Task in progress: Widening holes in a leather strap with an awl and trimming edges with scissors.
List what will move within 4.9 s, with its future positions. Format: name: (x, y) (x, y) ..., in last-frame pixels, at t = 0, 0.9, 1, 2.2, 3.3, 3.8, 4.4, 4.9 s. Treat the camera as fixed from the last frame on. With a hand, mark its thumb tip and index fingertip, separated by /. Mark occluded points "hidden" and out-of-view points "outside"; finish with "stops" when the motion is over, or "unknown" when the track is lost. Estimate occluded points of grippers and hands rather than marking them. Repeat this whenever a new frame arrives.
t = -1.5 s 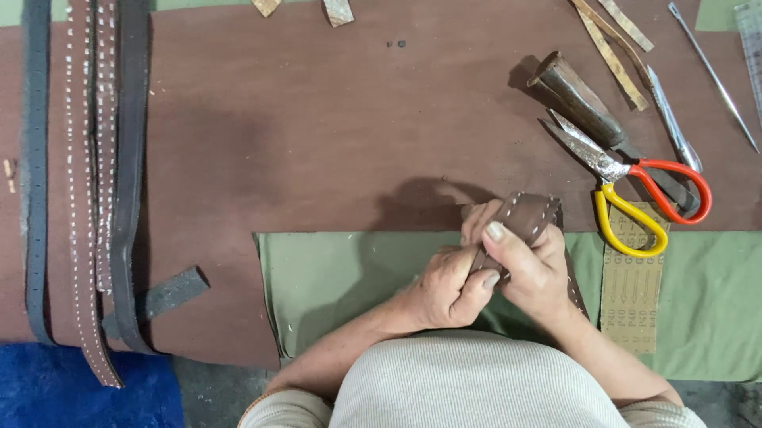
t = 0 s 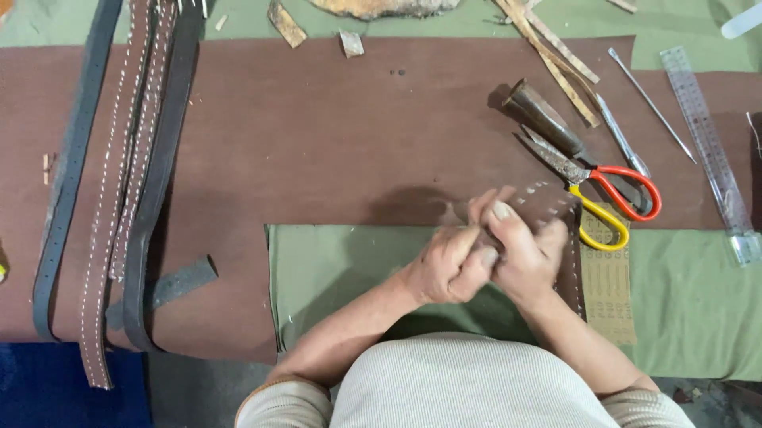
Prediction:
brown leather strap with white stitching: (550, 204) (552, 213) (534, 199) (494, 205) (481, 190) (451, 219) (446, 226) (454, 238)
awl with wooden handle: hidden hidden hidden (466, 240) (511, 238) (470, 194) (503, 205) (503, 205)
left hand: (487, 245)/(475, 259) (479, 235)/(482, 238) (475, 237)/(476, 238) (436, 224)/(439, 218) (404, 203)/(418, 210) (411, 226)/(424, 225) (423, 222)/(428, 215) (430, 237)/(439, 230)
right hand: (482, 193)/(473, 215) (478, 196)/(468, 217) (474, 196)/(463, 214) (463, 247)/(464, 227) (511, 251)/(507, 230) (473, 204)/(457, 188) (454, 236)/(446, 219) (460, 250)/(462, 236)

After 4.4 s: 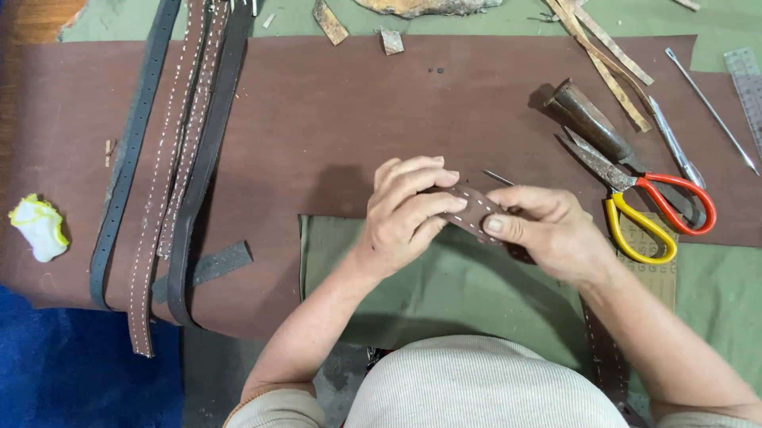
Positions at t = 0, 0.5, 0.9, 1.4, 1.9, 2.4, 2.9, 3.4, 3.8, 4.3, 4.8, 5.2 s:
brown leather strap with white stitching: (479, 218) (487, 229) (491, 224) (499, 259) (494, 258) (491, 293) (488, 312) (485, 309) (489, 300) (490, 310) (491, 314) (486, 321)
scissors with red and yellow handles: (624, 187) (624, 187) (624, 187) (624, 187) (624, 187) (624, 187) (625, 190) (651, 195) (683, 208) (591, 254) (585, 259) (582, 263)
tan sandpaper sheet: (652, 273) (652, 273) (652, 273) (652, 273) (652, 273) (652, 273) (652, 273) (652, 273) (635, 280) (622, 228) stops
left hand: (456, 211)/(462, 204) (463, 225)/(473, 220) (496, 254)/(481, 213) (490, 235)/(490, 220) (488, 217)/(490, 201) (488, 222)/(494, 207) (486, 231)/(495, 216) (490, 234)/(495, 217) (484, 229)/(481, 218) (486, 246)/(488, 232) (491, 251)/(499, 243) (493, 255)/(496, 243)
right hand: (486, 230)/(479, 213) (492, 243)/(495, 229) (491, 233)/(493, 225) (499, 236)/(508, 207) (504, 227)/(504, 211) (607, 218)/(616, 191) (647, 235)/(646, 195) (668, 241)/(678, 188) (685, 244)/(707, 199) (562, 315)/(595, 229) (558, 327)/(592, 235) (557, 334)/(579, 242)

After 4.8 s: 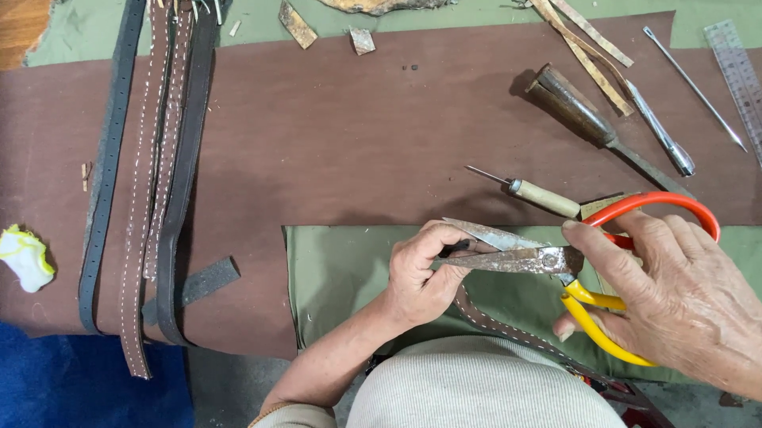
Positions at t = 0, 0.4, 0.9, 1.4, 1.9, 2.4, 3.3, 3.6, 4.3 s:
brown leather strap with white stitching: (479, 319) (474, 326) (472, 325) (471, 327) (468, 323) (465, 318) (462, 313) (463, 293) (485, 279)
scissors with red and yellow handles: (566, 262) (565, 263) (553, 265) (542, 274) (541, 274) (517, 255) (491, 252) (548, 247) (549, 208)
left hand: (474, 253)/(483, 244) (476, 257)/(479, 244) (471, 256)/(475, 244) (470, 260)/(470, 247) (470, 261)/(470, 247) (463, 254)/(467, 236) (463, 255)/(463, 243) (450, 237)/(444, 222) (479, 243)/(482, 246)
right hand: (550, 323)/(578, 228) (550, 330)/(565, 235) (549, 315)/(563, 239) (554, 299)/(567, 244) (569, 292)/(572, 244) (564, 285)/(563, 230) (536, 281)/(548, 226) (595, 240)/(555, 250) (511, 239)/(502, 216)

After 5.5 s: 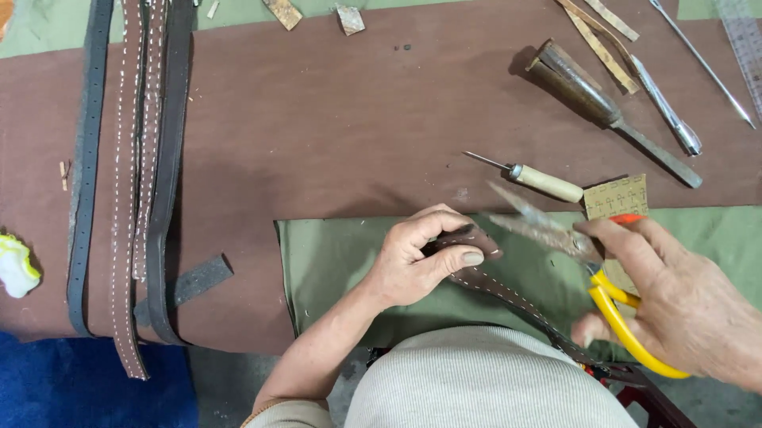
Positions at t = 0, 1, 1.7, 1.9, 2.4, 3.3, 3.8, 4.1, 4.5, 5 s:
brown leather strap with white stitching: (488, 284) (512, 286) (463, 252) (461, 253) (466, 252) (502, 269) (474, 261) (463, 244) (468, 239) (494, 247)
scissors with red and yellow handles: (586, 251) (561, 275) (548, 278) (546, 277) (546, 276) (610, 218) (533, 258) (514, 254) (517, 226) (518, 204)
left hand: (477, 257)/(480, 234) (475, 259)/(480, 249) (467, 253)/(467, 248) (469, 253)/(470, 249) (471, 263)/(470, 248) (473, 262)/(475, 244) (466, 260)/(472, 238) (459, 246)/(467, 223) (439, 242)/(470, 187) (456, 234)/(455, 193)
right hand: (573, 340)/(590, 225) (545, 348)/(562, 244) (533, 327)/(562, 249) (530, 329)/(558, 251) (531, 312)/(556, 252) (569, 275)/(584, 209) (491, 273)/(509, 225) (475, 281)/(488, 221) (478, 256)/(494, 193) (492, 254)/(497, 200)

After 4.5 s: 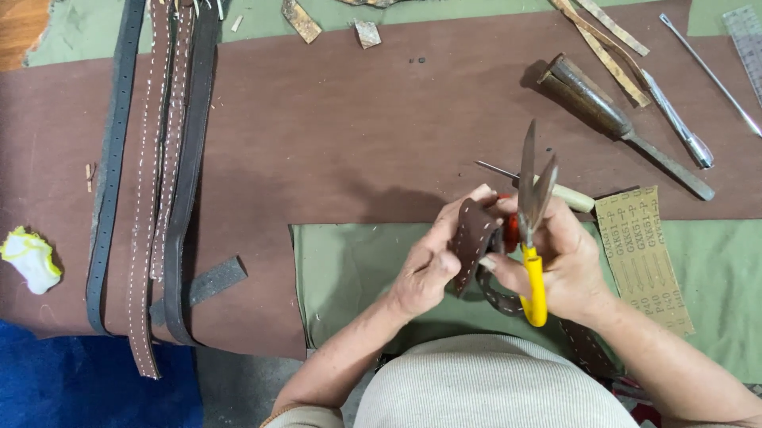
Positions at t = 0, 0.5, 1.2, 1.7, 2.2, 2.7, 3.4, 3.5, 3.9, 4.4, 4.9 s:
brown leather strap with white stitching: (479, 247) (504, 256) (494, 254) (493, 259) (494, 248) (493, 250) (491, 245) (491, 246) (491, 241) (494, 236) (496, 236)
awl with wooden handle: (552, 190) (552, 190) (552, 190) (552, 190) (552, 190) (552, 190) (552, 190) (552, 190) (552, 190) (534, 190) (500, 215)
scissors with red and yellow handles: (527, 235) (528, 215) (510, 228) (517, 214) (554, 208) (541, 226) (741, 157) (738, 158) (731, 155) stops
left hand: (451, 250)/(481, 197) (468, 242)/(467, 203) (470, 217)/(461, 233) (469, 213)/(485, 210) (458, 223)/(463, 225) (469, 227)/(463, 222) (448, 215)/(450, 224) (448, 214)/(451, 223) (444, 195)/(447, 198) (440, 182)/(442, 192) (440, 184)/(440, 196)
right hand: (489, 265)/(505, 203) (503, 263)/(508, 210) (495, 265)/(490, 219) (496, 264)/(483, 230) (501, 246)/(519, 192) (496, 244)/(515, 207) (754, 205)/(742, 187) (710, 181)/(722, 167) (478, 225)/(481, 206) (536, 205)/(552, 186) (518, 236)/(519, 202)

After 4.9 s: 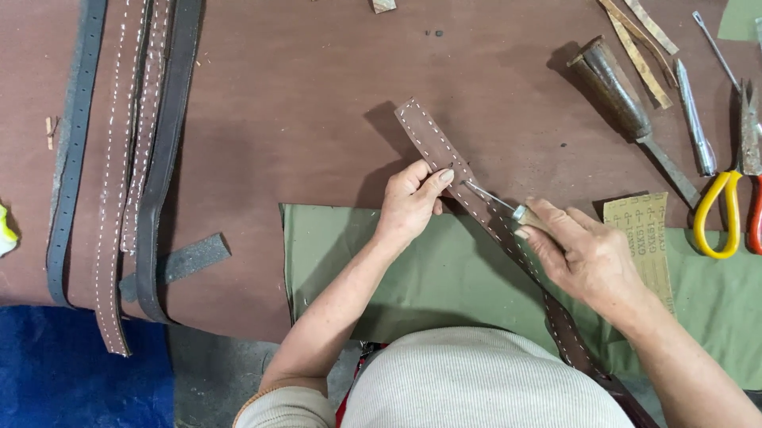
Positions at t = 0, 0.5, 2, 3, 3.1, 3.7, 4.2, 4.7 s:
brown leather strap with white stitching: (502, 232) (504, 234) (487, 226) (500, 227) stops
awl with wooden handle: (530, 219) (523, 215) (475, 180) (512, 196) (503, 185) (487, 177) (516, 210) (496, 192)
left hand: (448, 172)/(447, 185) (450, 173)/(433, 196) (462, 171)/(425, 187) (459, 172)/(443, 185) (457, 172)/(443, 186) (461, 177)/(428, 189) (455, 168)/(443, 181) (454, 169)/(440, 179)
right hand: (527, 235)/(533, 200) (525, 228)/(526, 197) (530, 209)/(513, 194) (517, 224)/(508, 207) (523, 213)/(507, 194) (498, 200)/(513, 206) (518, 224)/(520, 200) (508, 218)/(511, 188)

